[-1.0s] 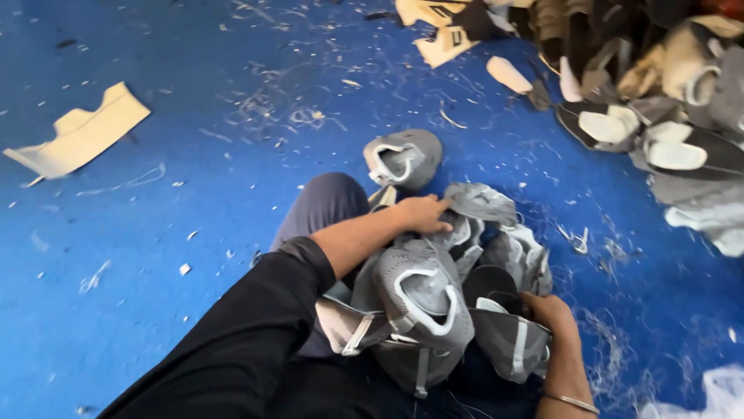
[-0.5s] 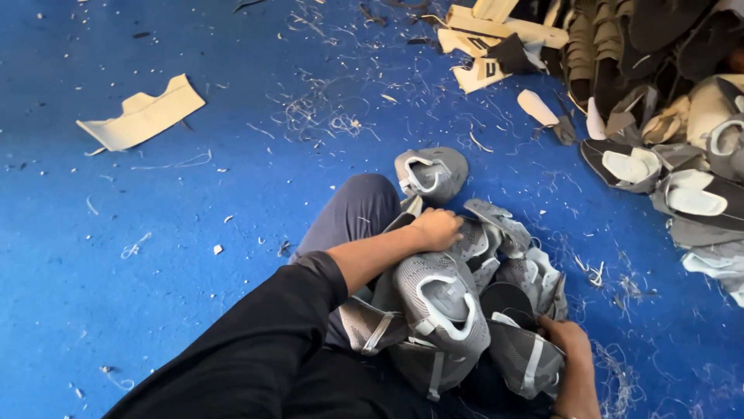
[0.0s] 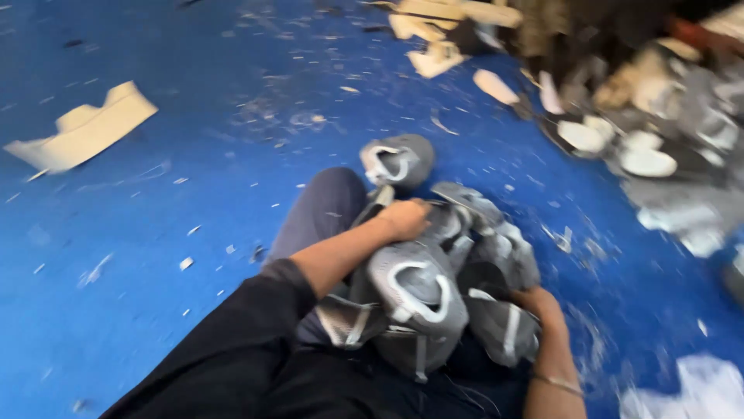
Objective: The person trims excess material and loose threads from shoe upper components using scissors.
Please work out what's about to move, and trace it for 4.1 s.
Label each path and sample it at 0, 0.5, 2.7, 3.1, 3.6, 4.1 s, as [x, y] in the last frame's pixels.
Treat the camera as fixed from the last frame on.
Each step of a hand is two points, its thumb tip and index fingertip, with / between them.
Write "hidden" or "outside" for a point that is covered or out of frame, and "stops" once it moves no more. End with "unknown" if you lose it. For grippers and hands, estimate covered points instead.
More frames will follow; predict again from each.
dark grey shoe upper with light heel strip: [498, 317] [484, 322] [467, 281] [477, 289] [484, 296] [485, 301]
left hand: [429, 227]/[425, 215] [421, 231]/[421, 217] [382, 175]/[377, 173] [365, 183]/[358, 182] [378, 193]/[373, 190] [380, 194]/[375, 193]
right hand: [508, 294]/[521, 301] [506, 301]/[520, 307] [486, 268]/[492, 272] [493, 276]/[504, 281] [498, 282]/[509, 291] [502, 283]/[515, 291]

